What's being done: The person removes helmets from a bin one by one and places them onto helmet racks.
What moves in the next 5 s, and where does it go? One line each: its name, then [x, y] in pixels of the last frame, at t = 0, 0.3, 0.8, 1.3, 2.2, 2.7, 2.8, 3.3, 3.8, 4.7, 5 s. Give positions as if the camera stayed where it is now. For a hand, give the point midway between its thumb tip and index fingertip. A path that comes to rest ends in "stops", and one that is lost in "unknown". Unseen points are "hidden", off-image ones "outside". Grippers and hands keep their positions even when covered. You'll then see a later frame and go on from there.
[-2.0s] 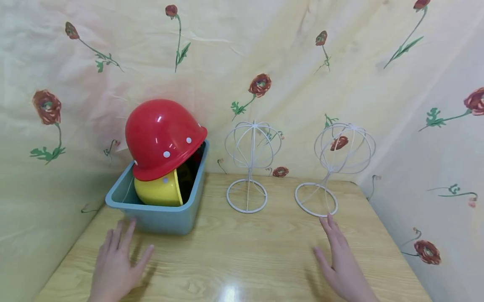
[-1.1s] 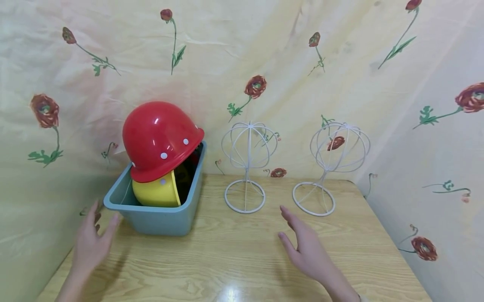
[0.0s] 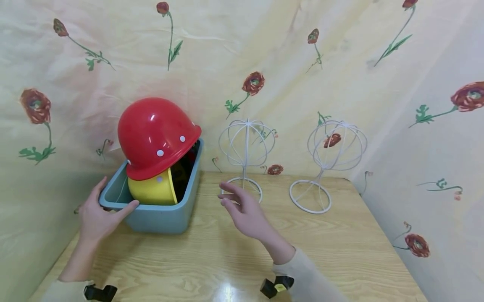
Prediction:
red hard hat: [157, 138] [157, 138] [157, 138] [157, 138] [157, 129] [156, 129] [156, 127] [154, 129] [152, 128] [157, 118] [165, 110]
right hand: [229, 192] [212, 182] [191, 173] [176, 167] [176, 146] [169, 148] [166, 148] [161, 151] [163, 150] [184, 149] [194, 144]

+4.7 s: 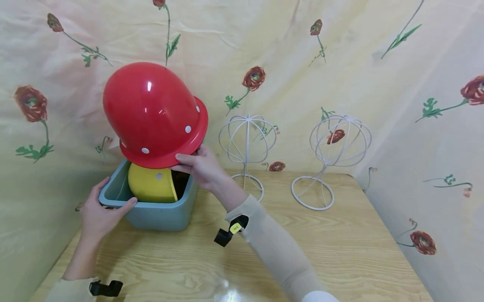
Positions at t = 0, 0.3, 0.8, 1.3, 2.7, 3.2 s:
red hard hat: [155, 115] [163, 107] [178, 99] [203, 87] [280, 69] [308, 69]
right hand: [182, 146] [193, 142] [209, 136] [231, 130] [296, 116] [318, 117]

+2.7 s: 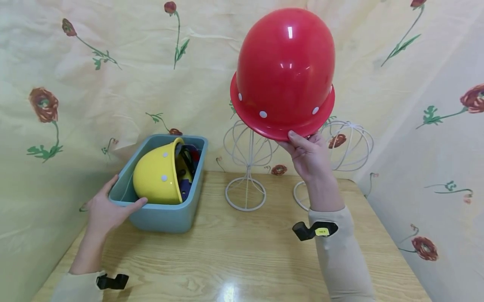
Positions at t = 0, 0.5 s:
red hard hat: [284, 75] [311, 75]
right hand: [299, 121] [321, 121]

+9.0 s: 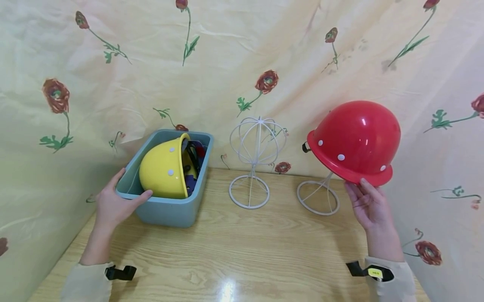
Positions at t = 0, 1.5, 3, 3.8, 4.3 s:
right hand: [368, 173] [316, 192] [274, 192] [254, 189] [245, 187]

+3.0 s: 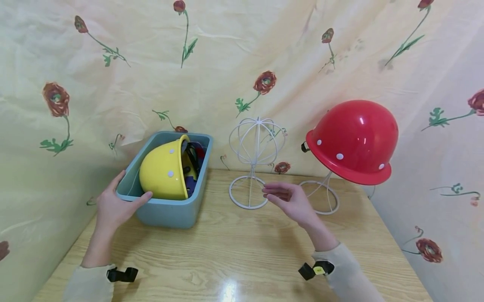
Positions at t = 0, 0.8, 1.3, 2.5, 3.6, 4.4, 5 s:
right hand: [273, 192] [254, 189] [244, 187] [224, 184] [200, 184] [189, 184] [191, 169]

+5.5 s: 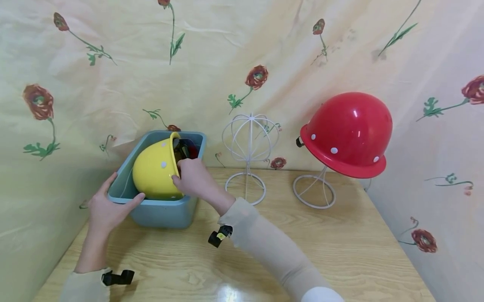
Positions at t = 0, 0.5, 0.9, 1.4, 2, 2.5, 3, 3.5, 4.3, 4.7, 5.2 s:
yellow hard hat: [157, 169] [158, 168] [160, 158] [170, 141] [178, 117] [195, 102] [222, 90] [236, 87] [253, 87] [255, 93] [257, 100]
right hand: [183, 176] [185, 169] [193, 159] [203, 152] [211, 142] [226, 134] [245, 127] [257, 125] [272, 125] [275, 129] [277, 133]

